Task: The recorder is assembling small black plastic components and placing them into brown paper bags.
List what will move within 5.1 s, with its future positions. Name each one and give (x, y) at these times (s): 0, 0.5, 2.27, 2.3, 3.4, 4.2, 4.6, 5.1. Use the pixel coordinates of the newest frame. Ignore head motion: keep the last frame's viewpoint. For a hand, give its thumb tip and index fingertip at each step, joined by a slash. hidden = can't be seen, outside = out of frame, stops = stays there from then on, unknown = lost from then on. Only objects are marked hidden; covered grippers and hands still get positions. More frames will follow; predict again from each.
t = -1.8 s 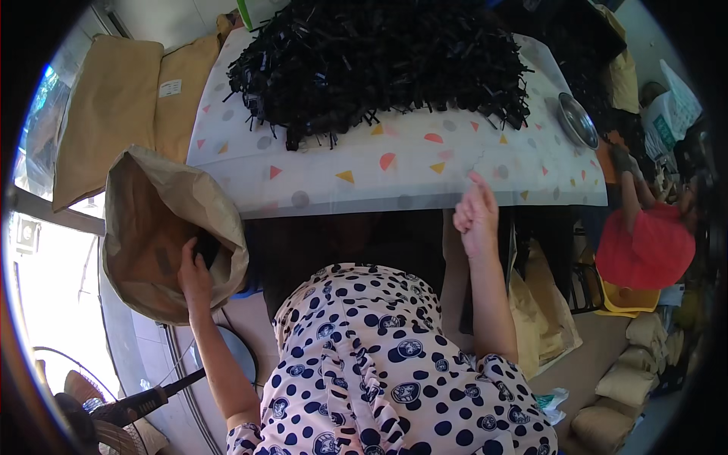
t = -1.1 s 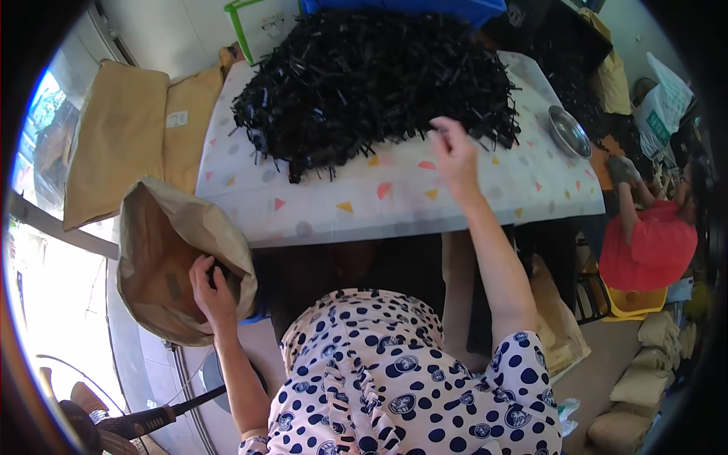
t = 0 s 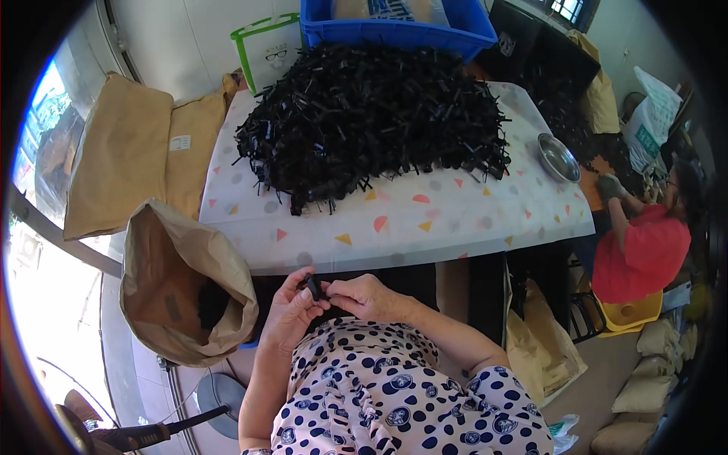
small metal blade tool: hidden hidden (338, 273) (339, 273) (307, 290) (326, 193) (331, 241) (337, 259)
small black plastic component: (313, 287) (305, 276) (328, 298) (330, 298) (303, 293) hidden hidden hidden
small black plastic component: hidden hidden hidden hidden hidden hidden (317, 229) (324, 255)
left hand: (306, 290)/(310, 269) (317, 281)/(303, 263) (322, 297)/(331, 276) (324, 298)/(333, 277) (308, 302)/(302, 277) (194, 286)/(180, 270) (304, 238)/(314, 223) (326, 267)/(322, 247)
right hand: (333, 305)/(328, 297) (446, 250)/(421, 232) (334, 285)/(324, 281) (334, 286)/(325, 282) (309, 290)/(298, 284) (324, 204)/(338, 198) (335, 245)/(330, 239) (347, 270)/(340, 259)

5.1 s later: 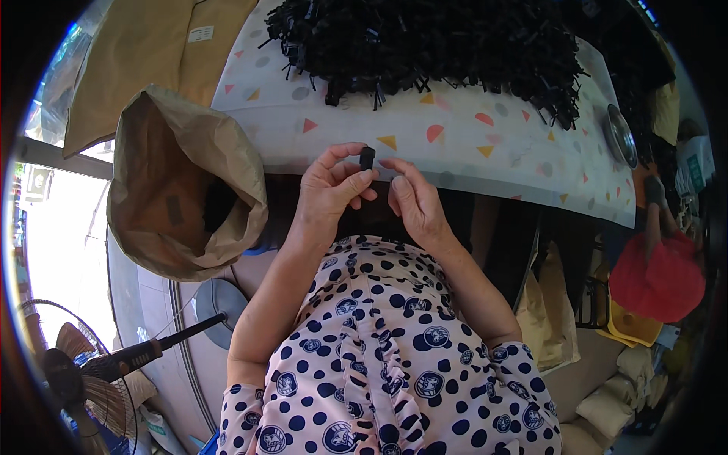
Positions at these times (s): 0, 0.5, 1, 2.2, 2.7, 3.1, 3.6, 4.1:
small metal blade tool: (381, 166) (379, 170) (393, 159) (366, 184) (393, 109) (413, 96) (395, 164) (386, 167)
small black plastic component: (366, 159) (372, 170) (348, 156) (355, 186) (203, 173) hidden hidden hidden
small black plastic component: hidden hidden hidden hidden hidden (399, 93) (379, 139) (373, 161)
left hand: (366, 174)/(365, 148) (368, 185)/(371, 159) (352, 163)/(347, 138) (363, 198)/(360, 178) (213, 175)/(201, 160) (205, 186)/(188, 164) (358, 134)/(377, 128) (373, 178)/(372, 154)
right hand: (391, 182)/(384, 168) (378, 175)/(372, 161) (387, 166)/(382, 151) (368, 186)/(361, 191) (375, 109)/(389, 107) (403, 105)/(402, 116) (385, 170)/(373, 165) (401, 172)/(384, 158)

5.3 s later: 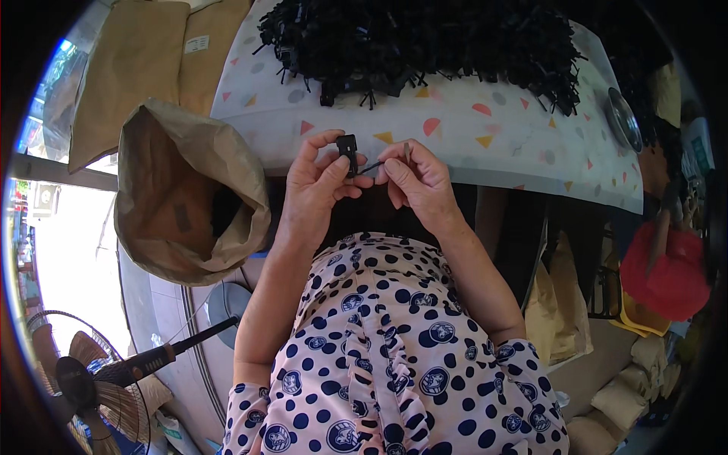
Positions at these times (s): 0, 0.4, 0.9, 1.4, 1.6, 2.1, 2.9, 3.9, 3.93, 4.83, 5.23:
small metal blade tool: (407, 151) (401, 149) (378, 171) (317, 161) (383, 95) (409, 92) hidden (360, 196) (360, 196) (385, 170) (382, 181)
small black plastic component: (348, 154) (377, 173) (367, 171) (307, 168) (217, 174) hidden hidden hidden hidden hidden hidden
small black plastic component: hidden hidden hidden hidden hidden (397, 89) (382, 202) (353, 199) (353, 199) (350, 195) (360, 200)
left hand: (343, 157)/(342, 134) (374, 176)/(375, 149) (376, 186)/(374, 158) (317, 177)/(305, 155) (230, 178)/(215, 164) (295, 167)/(295, 150) (360, 185)/(388, 184) (357, 207)/(357, 184) (356, 206)/(357, 184) (339, 193)/(346, 170) (366, 214)/(367, 179)
right hand: (388, 162)/(381, 159) (388, 159)/(382, 164) (382, 173)/(373, 182) (321, 163)/(317, 165) (369, 103)/(381, 86) (405, 102)/(404, 98) (408, 197)/(389, 186) (362, 201)/(353, 187) (362, 201)/(353, 186) (367, 187)/(366, 186) (367, 196)/(369, 202)

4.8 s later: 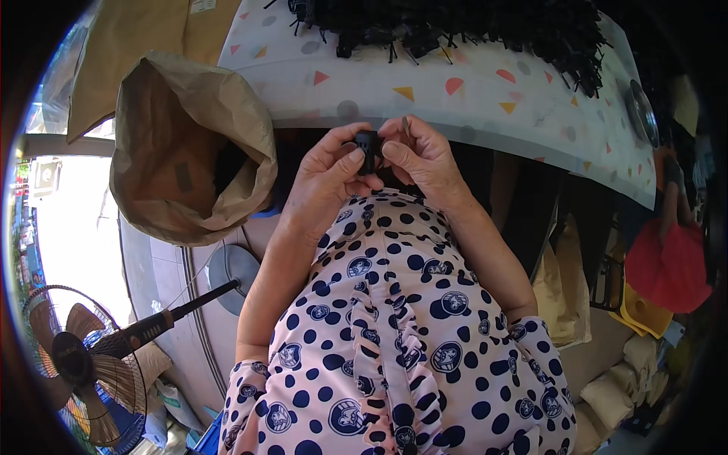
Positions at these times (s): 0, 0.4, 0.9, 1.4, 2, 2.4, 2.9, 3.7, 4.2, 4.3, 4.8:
small metal blade tool: (406, 127) (402, 139) (369, 157) (400, 110) (434, 61) (413, 109) (385, 173) (370, 160) (412, 142) (416, 143) (418, 153)
small black plastic component: (367, 151) (377, 158) (357, 158) (217, 149) hidden hidden hidden hidden hidden hidden hidden
small black plastic component: hidden hidden hidden hidden (423, 51) (381, 125) (370, 165) (363, 163) (359, 157) (352, 157) (365, 157)
left hand: (355, 149)/(364, 126) (383, 173)/(386, 137) (368, 171)/(362, 148) (237, 152)/(222, 136) (289, 118)/(280, 90) (364, 122)/(377, 101) (372, 173)/(373, 147) (365, 174)/(359, 148) (352, 154)/(355, 133) (349, 153)/(354, 133) (357, 153)/(369, 134)
right hand: (386, 144)/(384, 143) (385, 153)/(386, 161) (371, 159)/(364, 165) (403, 82)/(415, 73) (426, 70)/(431, 72) (396, 153)/(395, 148) (398, 194)/(392, 186) (373, 165)/(370, 164) (390, 155)/(388, 145) (393, 157)/(392, 147) (392, 167)/(394, 162)

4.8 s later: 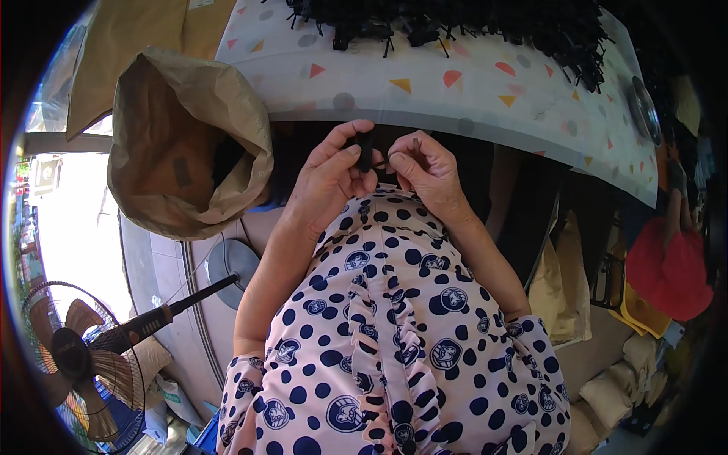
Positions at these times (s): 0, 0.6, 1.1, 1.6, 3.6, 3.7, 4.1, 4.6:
small metal blade tool: (416, 146) (404, 138) (367, 143) (351, 139) (374, 152) (374, 153) (374, 155) (396, 135)
small black plastic component: (363, 150) (378, 160) (362, 143) (345, 144) hidden hidden hidden hidden
small black plastic component: hidden hidden hidden hidden (362, 151) (362, 151) (367, 158) (341, 127)
left hand: (355, 146)/(367, 126) (382, 171)/(392, 141) (362, 156)/(362, 128) (343, 151)/(348, 123) (377, 164)/(373, 139) (376, 164)/(372, 139) (373, 169)/(369, 147) (352, 135)/(352, 110)
right hand: (391, 160)/(392, 155) (384, 156)/(374, 145) (372, 144)/(357, 131) (349, 142)/(340, 127) (377, 153)/(372, 160) (377, 154)/(371, 160) (377, 160)/(370, 162) (391, 139)/(381, 137)

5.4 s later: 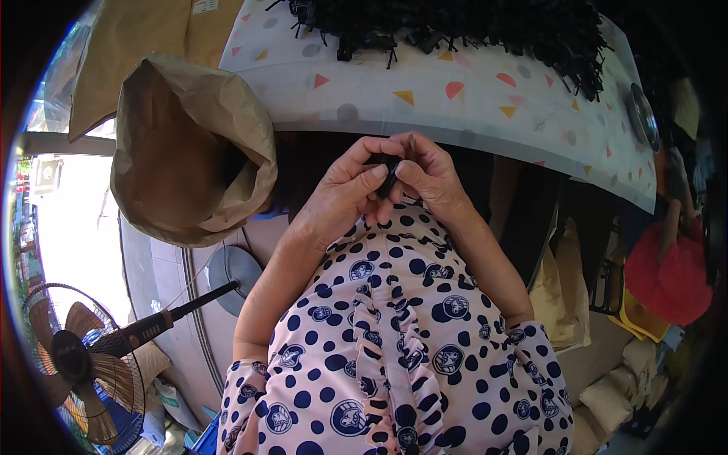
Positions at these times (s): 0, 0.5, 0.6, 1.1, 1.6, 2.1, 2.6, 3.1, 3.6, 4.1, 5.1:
small metal blade tool: (411, 143) (388, 146) (384, 146) (369, 154) (356, 115) (414, 29) (418, 88) (395, 126) (381, 128) (392, 119) (401, 132)
small black plastic component: (386, 173) (373, 162) (364, 154) (364, 153) hidden hidden hidden hidden hidden hidden hidden
small black plastic component: hidden hidden hidden hidden hidden (404, 45) (399, 101) (383, 123) (374, 132) (351, 112) (378, 155)
left hand: (381, 164)/(396, 153) (375, 175)/(378, 146) (365, 169)/(366, 140) (366, 167)/(366, 138) (305, 145)/(308, 122) (246, 137)/(224, 111) (407, 126)/(392, 79) (390, 138)/(387, 106) (371, 144)/(378, 113) (355, 126)/(347, 93) (387, 171)/(390, 132)
right hand: (398, 163)/(386, 143) (385, 150)/(375, 147) (385, 147)/(369, 146) (374, 155)/(359, 143) (351, 127)/(343, 118) (402, 40)/(410, 37) (402, 94)/(401, 102) (404, 119)/(388, 119) (380, 133)/(375, 121) (388, 123)/(379, 108) (384, 151)/(389, 154)

